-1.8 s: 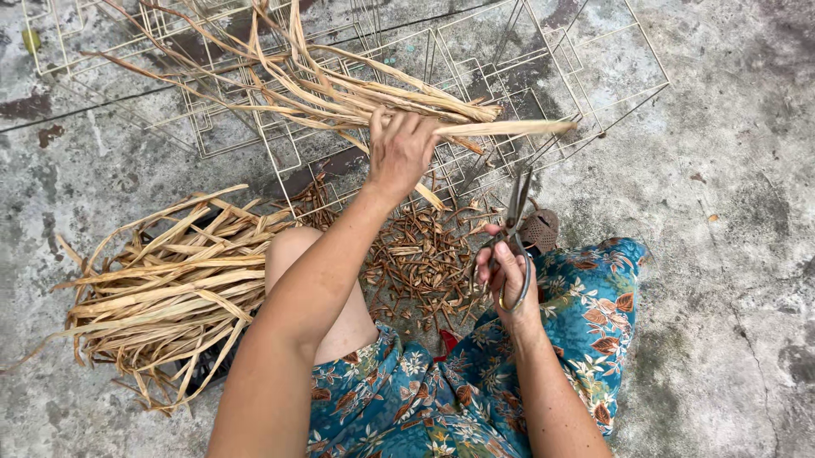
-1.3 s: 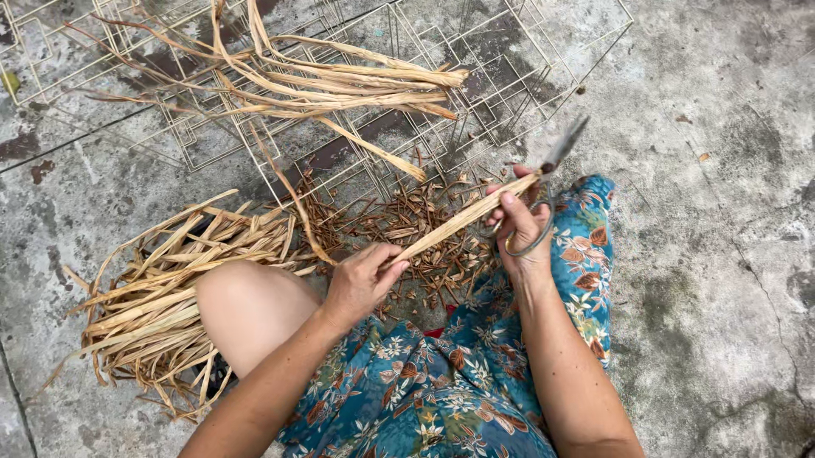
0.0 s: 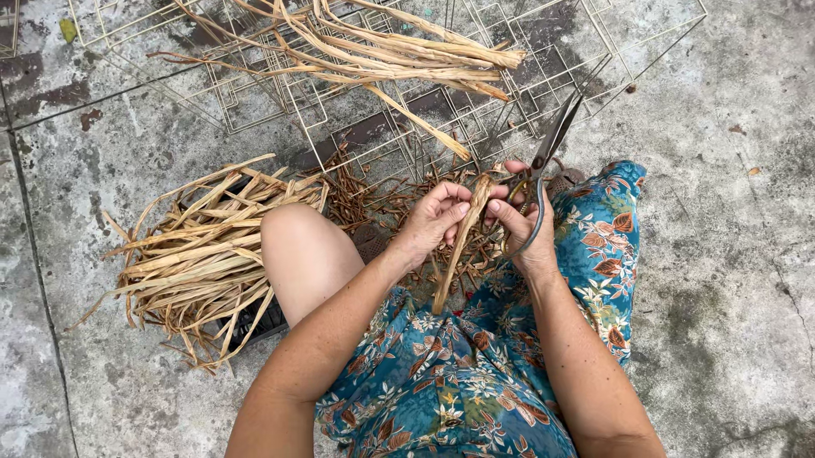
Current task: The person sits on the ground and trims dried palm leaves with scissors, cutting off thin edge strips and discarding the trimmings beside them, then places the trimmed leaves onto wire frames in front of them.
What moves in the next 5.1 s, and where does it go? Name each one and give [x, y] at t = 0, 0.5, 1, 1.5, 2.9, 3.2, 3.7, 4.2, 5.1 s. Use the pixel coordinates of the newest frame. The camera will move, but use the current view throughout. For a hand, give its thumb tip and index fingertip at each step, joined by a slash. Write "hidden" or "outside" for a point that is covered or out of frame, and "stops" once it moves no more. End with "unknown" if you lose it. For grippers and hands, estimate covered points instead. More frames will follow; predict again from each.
large metal scissors: [537, 168] [529, 171] [532, 170] [524, 173] [478, 217] [479, 201] [504, 188] [507, 198] [499, 202]
dried tan leaf strip: [458, 248] [461, 253] [469, 256] [467, 260] [449, 246] [464, 242] [445, 238] [408, 264] [401, 270]
left hand: [466, 206]/[470, 202] [471, 217]/[478, 217] [475, 215]/[481, 210] [481, 219]/[480, 219] [450, 184]/[451, 188] [449, 191]/[455, 191] [417, 194]/[432, 201] [303, 173]/[323, 165] [421, 213]/[417, 215]
right hand: [492, 203]/[512, 165] [488, 204]/[504, 169] [489, 203]/[506, 168] [486, 202]/[502, 172] [458, 229]/[469, 214] [461, 221]/[466, 195] [497, 221]/[479, 208] [497, 220]/[501, 193] [484, 223]/[486, 205]

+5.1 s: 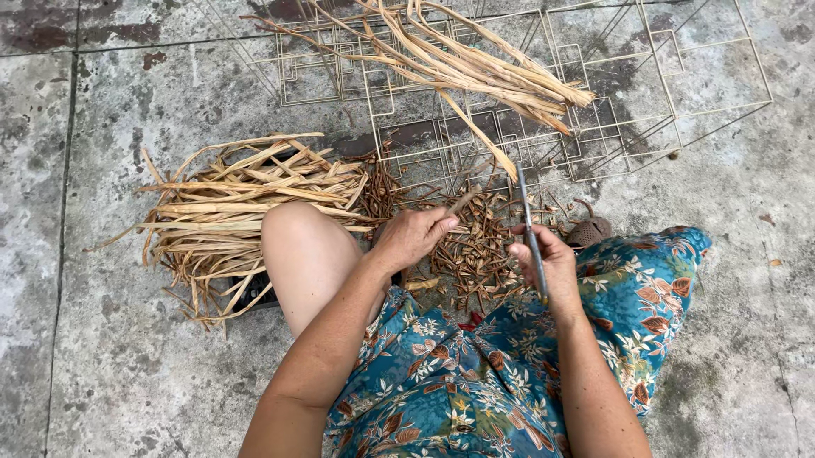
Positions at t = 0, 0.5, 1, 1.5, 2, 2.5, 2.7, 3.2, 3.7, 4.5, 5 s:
large metal scissors: [530, 232] [556, 215] [559, 210] [555, 208] [568, 212] [599, 210] [608, 213] [550, 214] [506, 230] [504, 234] [563, 210]
dried tan leaf strip: [420, 274] [197, 190] hidden hidden hidden hidden hidden hidden hidden hidden hidden
dried tan leaf strip: hidden hidden hidden hidden [468, 96] [473, 198] [478, 239] [466, 266] [472, 261] [471, 261] [495, 260]
left hand: [454, 224]/[447, 225] [70, 111]/[111, 104] [98, 144]/[63, 133] [456, 109]/[457, 98] [459, 96]/[471, 81] [463, 209]/[459, 201] [466, 253]/[464, 246] [511, 241]/[516, 220] [494, 200]/[497, 203] [495, 205]/[492, 213] [500, 216]/[508, 215]
right hand: [511, 248]/[516, 231] [542, 235]/[538, 221] [545, 226]/[539, 216] [539, 223]/[535, 217] [552, 222]/[546, 216] [563, 222]/[582, 202] [560, 223]/[586, 199] [522, 230]/[539, 204] [483, 249]/[509, 220] [485, 248]/[496, 231] [531, 223]/[542, 211]

